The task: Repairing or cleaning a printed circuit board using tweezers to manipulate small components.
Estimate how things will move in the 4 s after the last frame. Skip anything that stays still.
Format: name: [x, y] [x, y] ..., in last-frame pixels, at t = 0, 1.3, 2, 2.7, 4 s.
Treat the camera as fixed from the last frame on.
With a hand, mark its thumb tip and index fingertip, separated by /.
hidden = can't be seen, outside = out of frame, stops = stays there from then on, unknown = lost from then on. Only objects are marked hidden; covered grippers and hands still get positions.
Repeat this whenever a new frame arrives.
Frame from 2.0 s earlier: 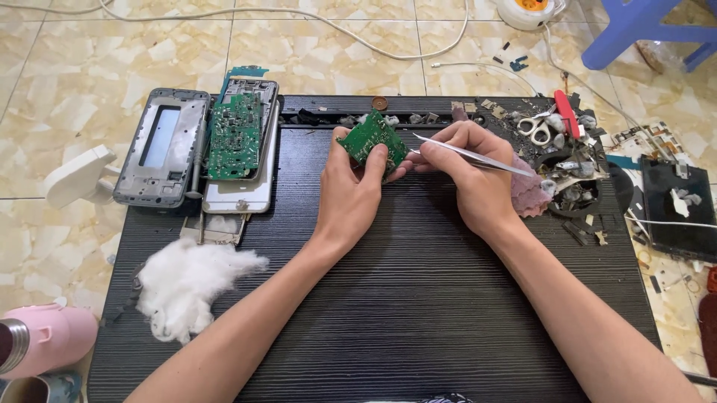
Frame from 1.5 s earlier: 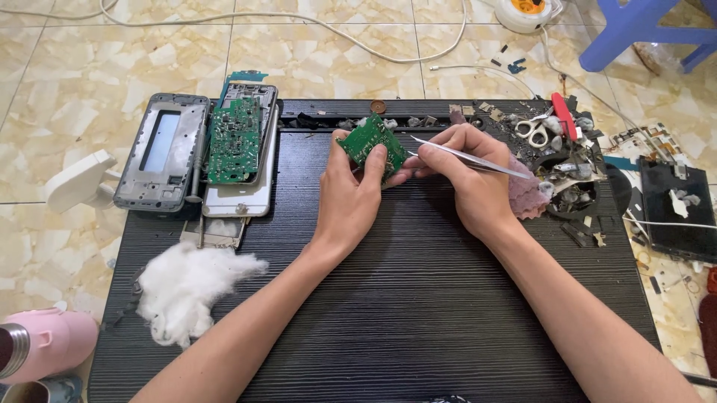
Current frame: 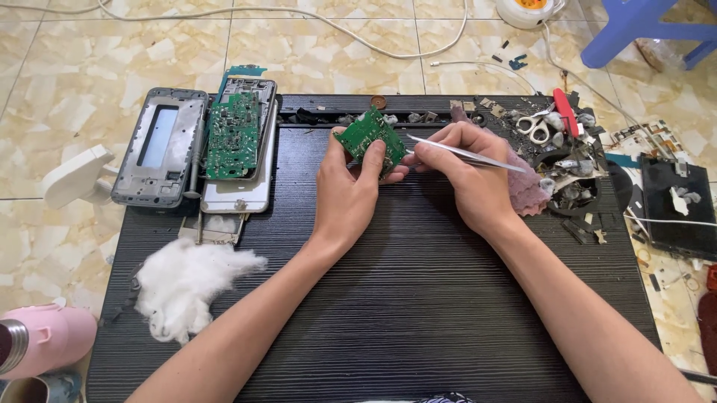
right hand: [418, 146]/[435, 163] [424, 148]/[443, 147] [417, 156]/[438, 152] [418, 154]/[437, 153] [426, 144]/[440, 147]

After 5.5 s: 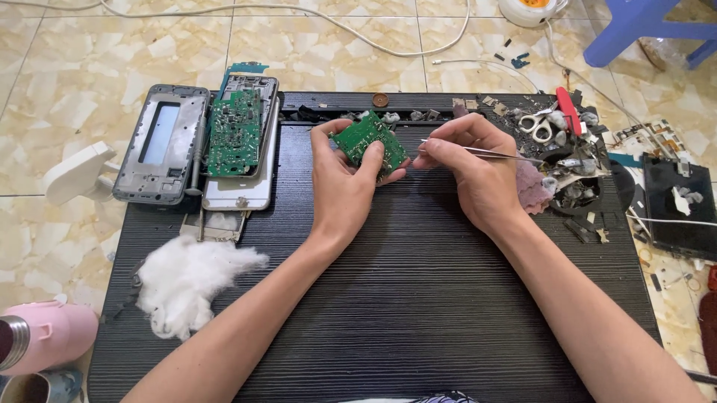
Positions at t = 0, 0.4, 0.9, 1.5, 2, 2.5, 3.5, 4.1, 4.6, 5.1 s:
metal tweezers: [476, 152] [466, 154] [463, 155] [464, 155] [464, 157] [460, 166] [464, 157] [461, 155] [462, 158] [471, 154]
right hand: [429, 142]/[433, 134] [418, 149]/[429, 140] [420, 152]/[434, 146] [417, 152]/[431, 147] [413, 155]/[428, 147] [406, 161]/[422, 157] [421, 158]/[434, 148] [424, 154]/[441, 148] [418, 160]/[436, 153] [428, 153]/[452, 150]

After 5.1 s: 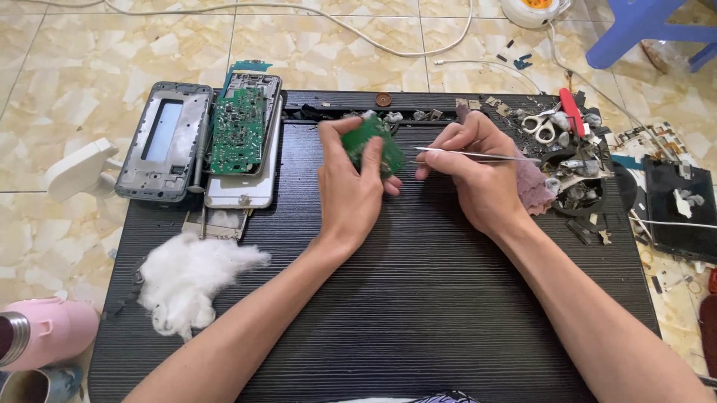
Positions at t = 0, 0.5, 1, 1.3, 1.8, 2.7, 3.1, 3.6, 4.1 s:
small green circuit board: [372, 146] [373, 146] [373, 147] [368, 149] [366, 152] [367, 164] stops
metal tweezers: [474, 154] [464, 153] [462, 156] [473, 149] [454, 145] [447, 163] stops
left hand: [374, 137]/[361, 120] [369, 134]/[357, 118] [373, 136]/[359, 119] [370, 140]/[353, 121] [376, 147]/[359, 118] [392, 176]/[370, 163] [399, 175]/[370, 163] stops
right hand: [430, 154]/[455, 150] [426, 153]/[447, 149] [423, 156]/[443, 152] [432, 150]/[448, 141] [418, 160]/[430, 144] [406, 165]/[421, 165] stops

